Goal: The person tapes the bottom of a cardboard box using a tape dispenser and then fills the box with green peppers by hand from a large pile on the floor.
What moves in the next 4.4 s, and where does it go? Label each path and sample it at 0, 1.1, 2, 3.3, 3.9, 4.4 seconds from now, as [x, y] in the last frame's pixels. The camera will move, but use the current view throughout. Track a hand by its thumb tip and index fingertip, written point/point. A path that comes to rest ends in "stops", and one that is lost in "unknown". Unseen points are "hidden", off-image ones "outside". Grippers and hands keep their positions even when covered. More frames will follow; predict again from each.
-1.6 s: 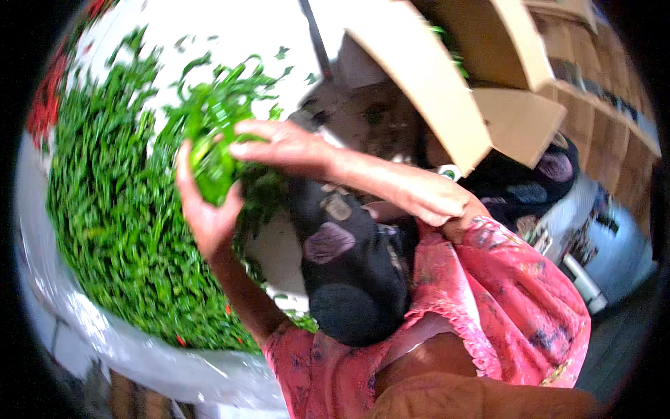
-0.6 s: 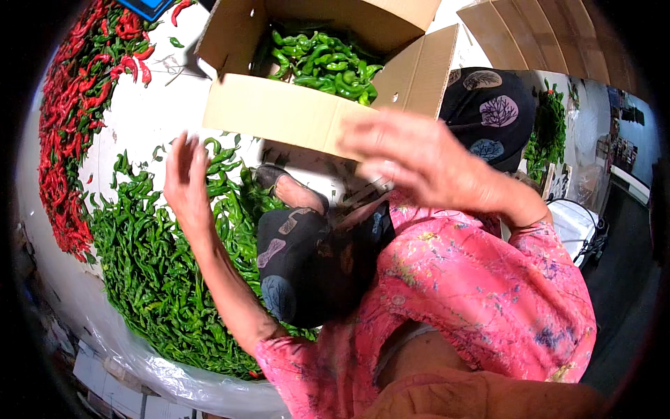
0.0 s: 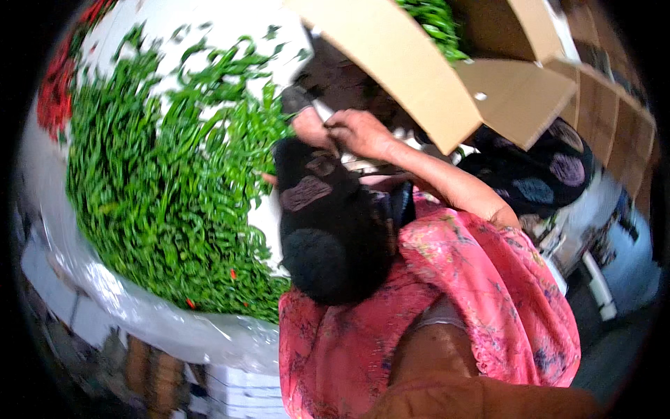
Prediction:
bunch of green peppers: [222, 68] [206, 82] [201, 74] outside hidden hidden
left hand: [285, 168]/[253, 165] [197, 127]/[185, 94] [200, 95]/[191, 78] outside [241, 166]/[217, 156] [264, 149]/[223, 120]
right hand: [332, 136]/[329, 125] [246, 52]/[255, 28] [215, 72]/[221, 44] [505, 60]/[518, 32] [320, 122]/[321, 108] [286, 123]/[269, 86]

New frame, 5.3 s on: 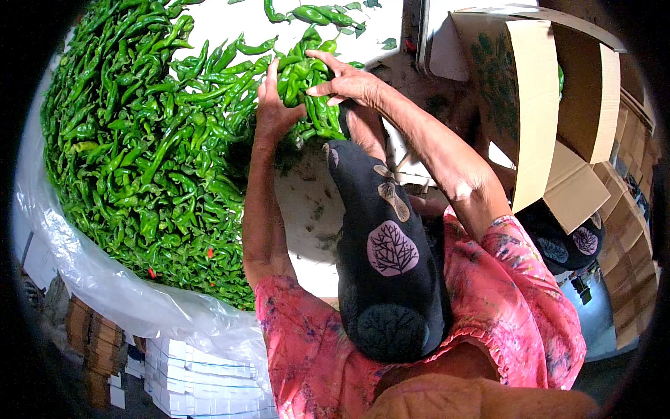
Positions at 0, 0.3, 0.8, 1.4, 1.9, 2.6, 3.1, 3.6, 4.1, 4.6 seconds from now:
bunch of green peppers: [304, 86] [288, 92] [606, 104] [575, 92] [616, 76] [572, 118] hidden hidden hidden hidden
bunch of green peppers: hidden hidden hidden hidden hidden hidden hidden [300, 57] [300, 57] outside
left hand: [301, 106]/[273, 62] [302, 121]/[261, 78] unknown
right hand: [306, 96]/[305, 56] [297, 111]/[286, 66] unknown

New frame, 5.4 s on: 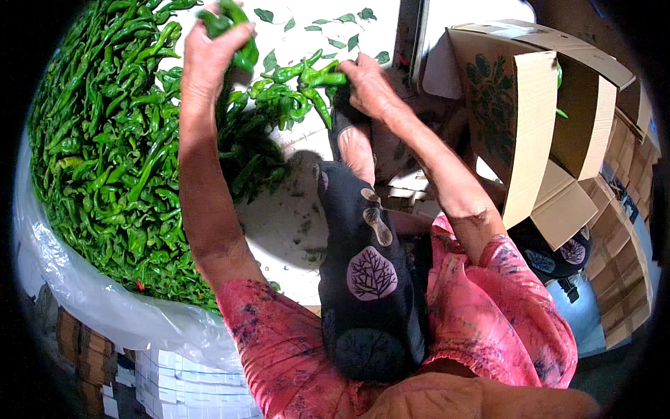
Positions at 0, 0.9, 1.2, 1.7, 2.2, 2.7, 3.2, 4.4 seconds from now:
bunch of green peppers: [232, 34] [271, 103] [287, 102] [291, 95] [287, 87] [592, 158] [595, 124] hidden
left hand: [253, 27]/[243, 17] [257, 129]/[243, 112] [272, 125]/[254, 99] [287, 117]/[270, 83] [300, 117]/[271, 74] [625, 242]/[641, 161] [623, 147]/[612, 105] [243, 192]/[236, 184]
right hand: [357, 86]/[342, 68] [343, 87]/[329, 60] [331, 89]/[325, 71] [303, 110]/[302, 74] [297, 92]/[292, 60] [630, 232]/[642, 189] [606, 223]/[616, 207] [512, 253]/[517, 242]

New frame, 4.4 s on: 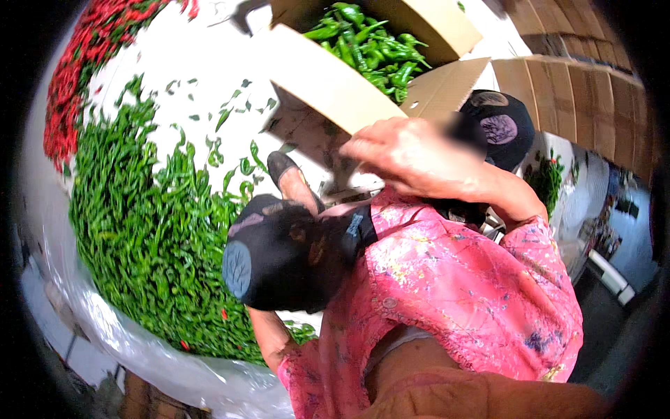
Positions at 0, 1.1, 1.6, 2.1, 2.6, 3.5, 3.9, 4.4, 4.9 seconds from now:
single green pepper: hidden [356, 38] [386, 50] [407, 70] hidden hidden hidden hidden hidden
bunch of green peppers: hidden hidden hidden hidden hidden hidden [178, 206] [194, 201] [202, 169]
left hand: [237, 246]/[233, 242] [344, 33]/[356, 25] [369, 52]/[367, 51] [397, 79]/[389, 68] [221, 127]/[209, 109] [199, 217]/[178, 209] [198, 212]/[170, 222] [189, 223]/[168, 234] [204, 196]/[189, 191]
right hand: [378, 170]/[360, 155] [388, 156]/[361, 126] [413, 98]/[404, 68] [419, 80]/[410, 74] [366, 143]/[348, 117] [302, 176]/[300, 169] [309, 168]/[308, 162] [301, 156]/[302, 152] [289, 157]/[290, 153]

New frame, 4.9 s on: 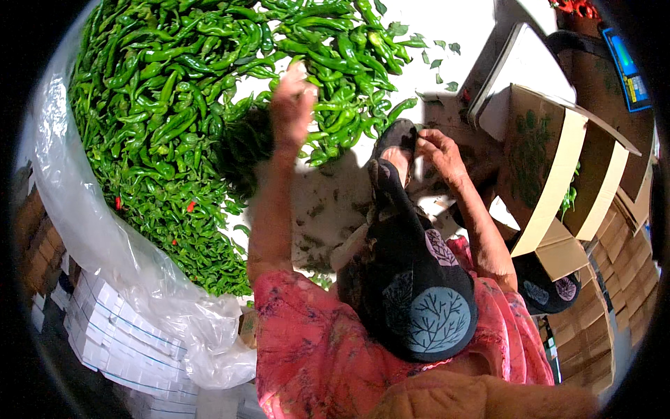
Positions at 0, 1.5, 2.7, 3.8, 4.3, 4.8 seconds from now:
bunch of green peppers: [340, 63] [356, 59] [373, 53] [383, 57] [387, 66] [625, 239]
left hand: [313, 88]/[299, 66] [280, 39]/[267, 33] [330, 33]/[341, 14] [364, 49]/[389, 27] [366, 63]/[385, 34] [629, 212]/[640, 177]
right hand: [421, 142]/[419, 137] [422, 97]/[427, 89] [395, 113]/[418, 65] [390, 81]/[393, 50] [386, 92]/[382, 61] [608, 239]/[617, 190]

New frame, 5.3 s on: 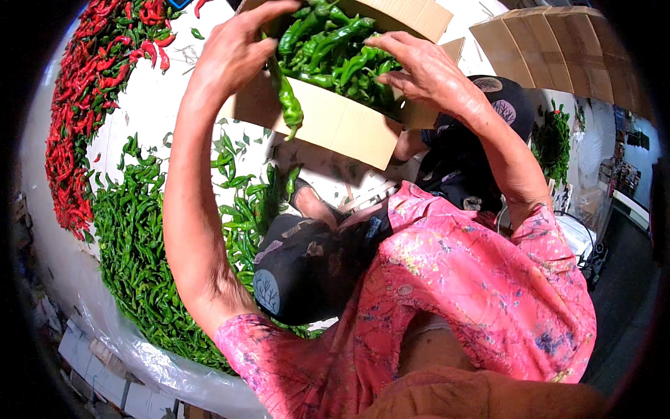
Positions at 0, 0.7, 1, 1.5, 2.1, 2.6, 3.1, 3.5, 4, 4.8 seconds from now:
bunch of green peppers: [325, 47] [324, 65] hidden hidden hidden hidden hidden hidden hidden hidden
bunch of green peppers: hidden hidden [217, 174] [217, 174] [216, 181] [221, 185] [241, 180] [241, 177] [242, 171] [280, 52]
left hand: [269, 43]/[290, 7] [292, 93]/[282, 60] [203, 192]/[190, 184] [183, 188]/[179, 190] [194, 203]/[184, 186] [203, 205]/[191, 193] [227, 206]/[213, 193] [227, 191]/[227, 187] [231, 181]/[231, 179] [284, 45]/[280, 37]
right hand: [381, 77]/[373, 42] [335, 188]/[323, 172] [323, 192]/[315, 179] [264, 184]/[263, 177] [229, 165]/[223, 154] [226, 158]/[226, 147] [252, 155]/[242, 153] [246, 156]/[251, 150] [241, 160]/[245, 154] [326, 40]/[313, 15]

